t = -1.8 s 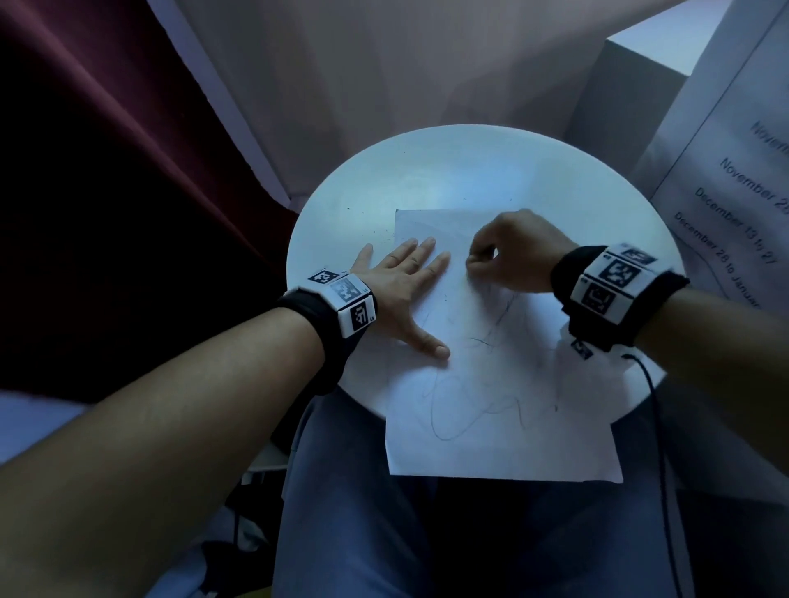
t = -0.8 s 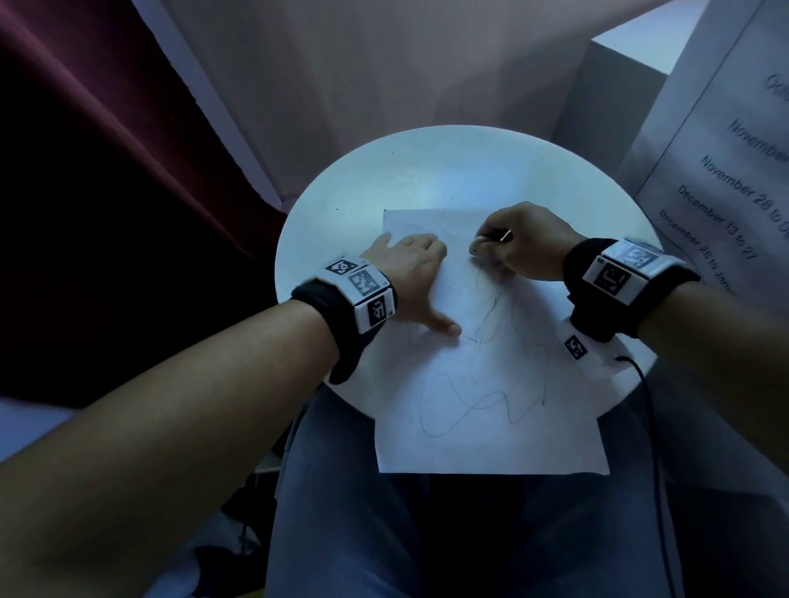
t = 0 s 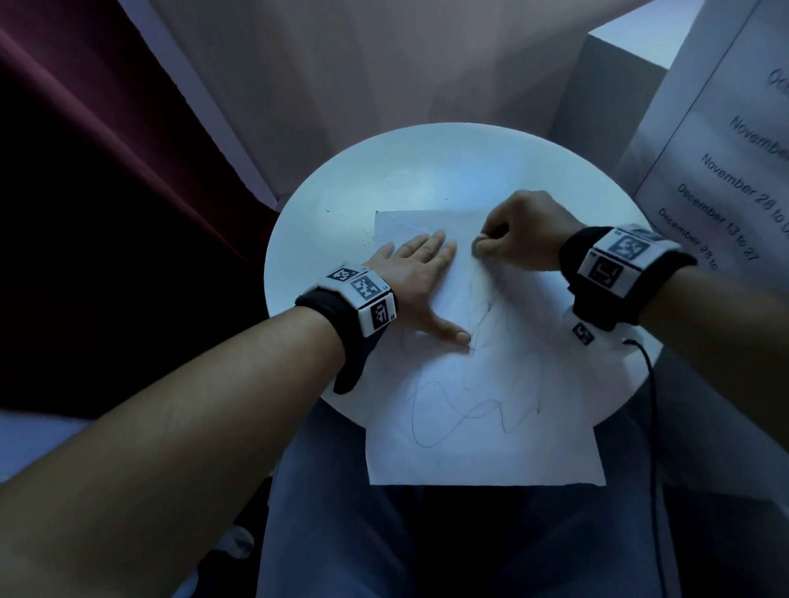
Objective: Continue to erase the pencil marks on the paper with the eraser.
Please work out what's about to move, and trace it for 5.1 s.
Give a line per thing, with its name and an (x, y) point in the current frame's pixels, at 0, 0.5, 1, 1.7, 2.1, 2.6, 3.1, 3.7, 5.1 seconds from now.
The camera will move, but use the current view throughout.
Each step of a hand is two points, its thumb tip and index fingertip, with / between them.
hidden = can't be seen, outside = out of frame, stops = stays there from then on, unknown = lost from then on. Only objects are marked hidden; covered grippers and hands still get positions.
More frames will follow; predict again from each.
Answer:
small white eraser: (476, 250) (448, 296) (462, 276) (469, 260) (485, 241) (481, 253) (474, 273) (473, 268) (492, 268)
left hand: (468, 340)/(452, 237) (467, 344)/(451, 238) (465, 345)/(452, 238) (466, 346)/(452, 239) (474, 326)/(447, 255) (478, 339)/(466, 234) (476, 343)/(465, 234) (477, 344)/(466, 235) (493, 339)/(481, 234)
right hand: (478, 244)/(486, 249) (462, 295)/(470, 302) (470, 275)/(478, 283) (474, 255)/(485, 261) (486, 239)/(491, 238) (486, 251)/(491, 253) (485, 271)/(489, 275) (483, 269)/(487, 273) (494, 265)/(499, 266)

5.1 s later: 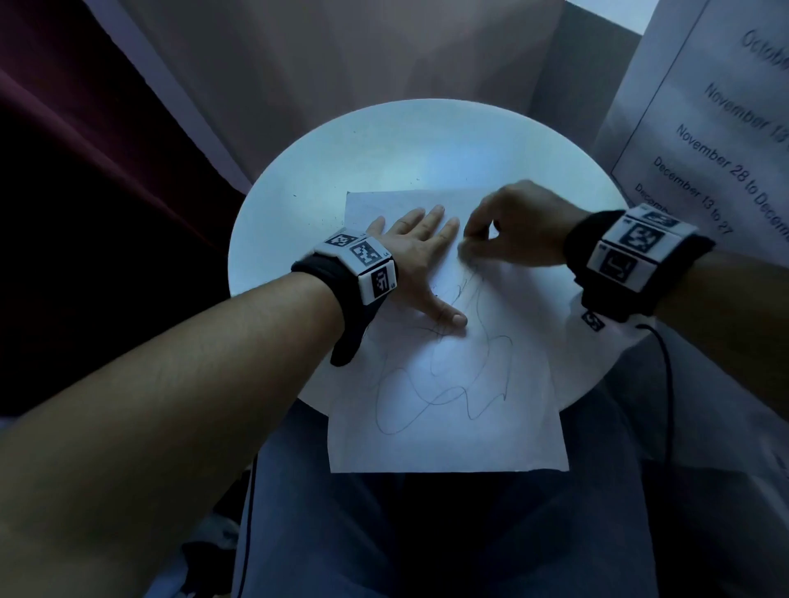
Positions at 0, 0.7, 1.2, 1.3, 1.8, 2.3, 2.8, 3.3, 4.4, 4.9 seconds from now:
small white eraser: (464, 250) (457, 256) (476, 228) (466, 260) (459, 269) (470, 258) (463, 278) (474, 262) (461, 289) (478, 271)
right hand: (465, 248)/(471, 249) (461, 250)/(469, 250) (478, 223)/(485, 226) (470, 254)/(480, 258) (463, 265)/(474, 267) (475, 256)/(484, 260) (471, 276)/(482, 277) (480, 263)/(493, 267) (468, 287)/(479, 293) (481, 270)/(491, 274)

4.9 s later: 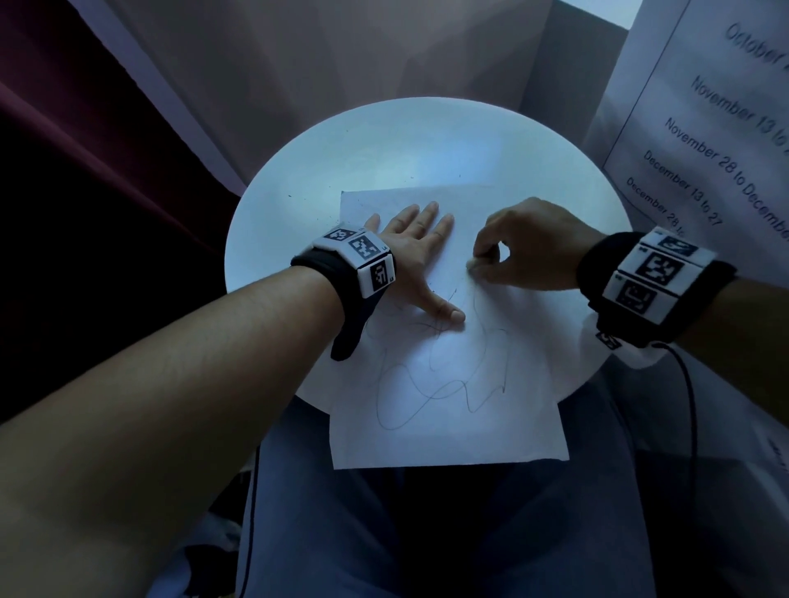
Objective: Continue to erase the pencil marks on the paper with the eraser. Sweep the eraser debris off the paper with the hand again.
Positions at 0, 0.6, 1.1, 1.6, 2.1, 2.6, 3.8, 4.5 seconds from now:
small white eraser: (472, 266) (477, 261) (476, 205) stops
left hand: (465, 322)/(448, 214) (462, 321)/(448, 212) (538, 369)/(515, 266) (549, 352)/(514, 260) (533, 326)/(499, 235) (483, 293)/(414, 223) (455, 346)/(423, 258) (510, 275)/(469, 204)
right hand: (476, 265)/(485, 269) (481, 260)/(495, 263) (473, 208)/(487, 216) stops

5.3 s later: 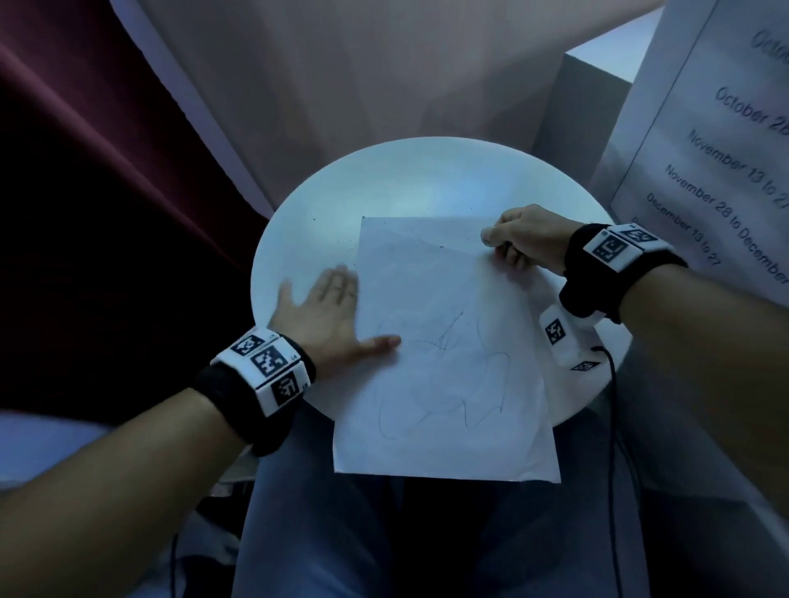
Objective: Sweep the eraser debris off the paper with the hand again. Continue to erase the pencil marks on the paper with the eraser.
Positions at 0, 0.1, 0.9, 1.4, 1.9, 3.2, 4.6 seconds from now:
small white eraser: (486, 235) (486, 234) (399, 282) (379, 326) (394, 292) (407, 315) (412, 333)
white paper sheet with pencil scribbles: (446, 337) (446, 337) (453, 313) stops
left hand: (402, 339)/(357, 271) (395, 343)/(356, 267) (407, 349)/(391, 255) (409, 356)/(396, 256) (408, 361)/(394, 254) (408, 361)/(393, 254) (423, 356)/(412, 260)
right hand: (485, 240)/(495, 247) (483, 239)/(493, 246) (404, 281)/(408, 290) (394, 327)/(398, 337) (402, 292)/(408, 301) (416, 312)/(416, 319) (421, 329)/(417, 332)

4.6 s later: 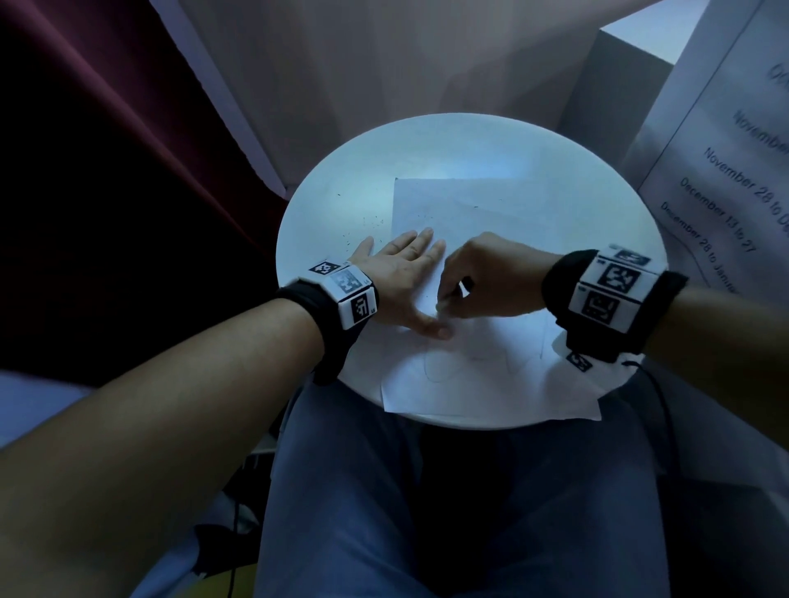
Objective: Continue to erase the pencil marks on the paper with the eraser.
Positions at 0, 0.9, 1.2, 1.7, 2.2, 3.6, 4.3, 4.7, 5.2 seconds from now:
small white eraser: (441, 309) (457, 268) (458, 290) (464, 269) (473, 256) (468, 288) (473, 258) (467, 276) (483, 249)
left hand: (451, 333)/(440, 237) (450, 332)/(439, 238) (450, 333)/(440, 238) (451, 334)/(441, 238) (465, 334)/(456, 233) (468, 338)/(461, 238) (467, 338)/(461, 237) (469, 339)/(461, 237) (487, 338)/(473, 238)
right hand: (451, 306)/(446, 309) (459, 270)/(464, 273) (463, 286)/(470, 287) (467, 268)/(472, 273) (479, 256)/(475, 256) (478, 287)/(476, 289) (480, 255)/(482, 261) (475, 274)/(479, 278) (489, 250)/(487, 248)

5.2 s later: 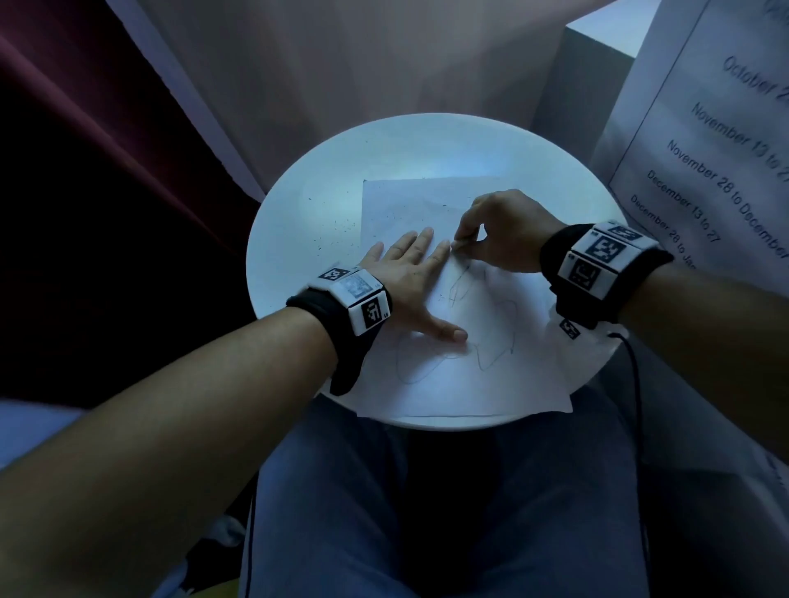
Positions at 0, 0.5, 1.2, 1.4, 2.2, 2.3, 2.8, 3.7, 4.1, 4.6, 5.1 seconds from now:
small white eraser: (455, 248) (449, 276) (461, 249) (460, 306) (467, 279) (475, 236) (461, 281) (485, 250) (486, 254) (482, 301) (488, 252)
left hand: (461, 338)/(445, 238) (464, 341)/(446, 236) (465, 340)/(446, 237) (465, 340)/(446, 236) (466, 340)/(447, 237) (465, 337)/(444, 238) (484, 327)/(464, 230) (486, 328)/(462, 230) (486, 331)/(465, 231) stops
right hand: (461, 249)/(459, 247) (459, 280)/(455, 283) (465, 248)/(470, 248) (464, 305)/(470, 303) (467, 276)/(477, 275) (476, 237)/(484, 240) (468, 280)/(467, 279) (489, 249)/(495, 250) (486, 254)/(496, 256) (488, 298)/(495, 299) (491, 254)/(501, 256)

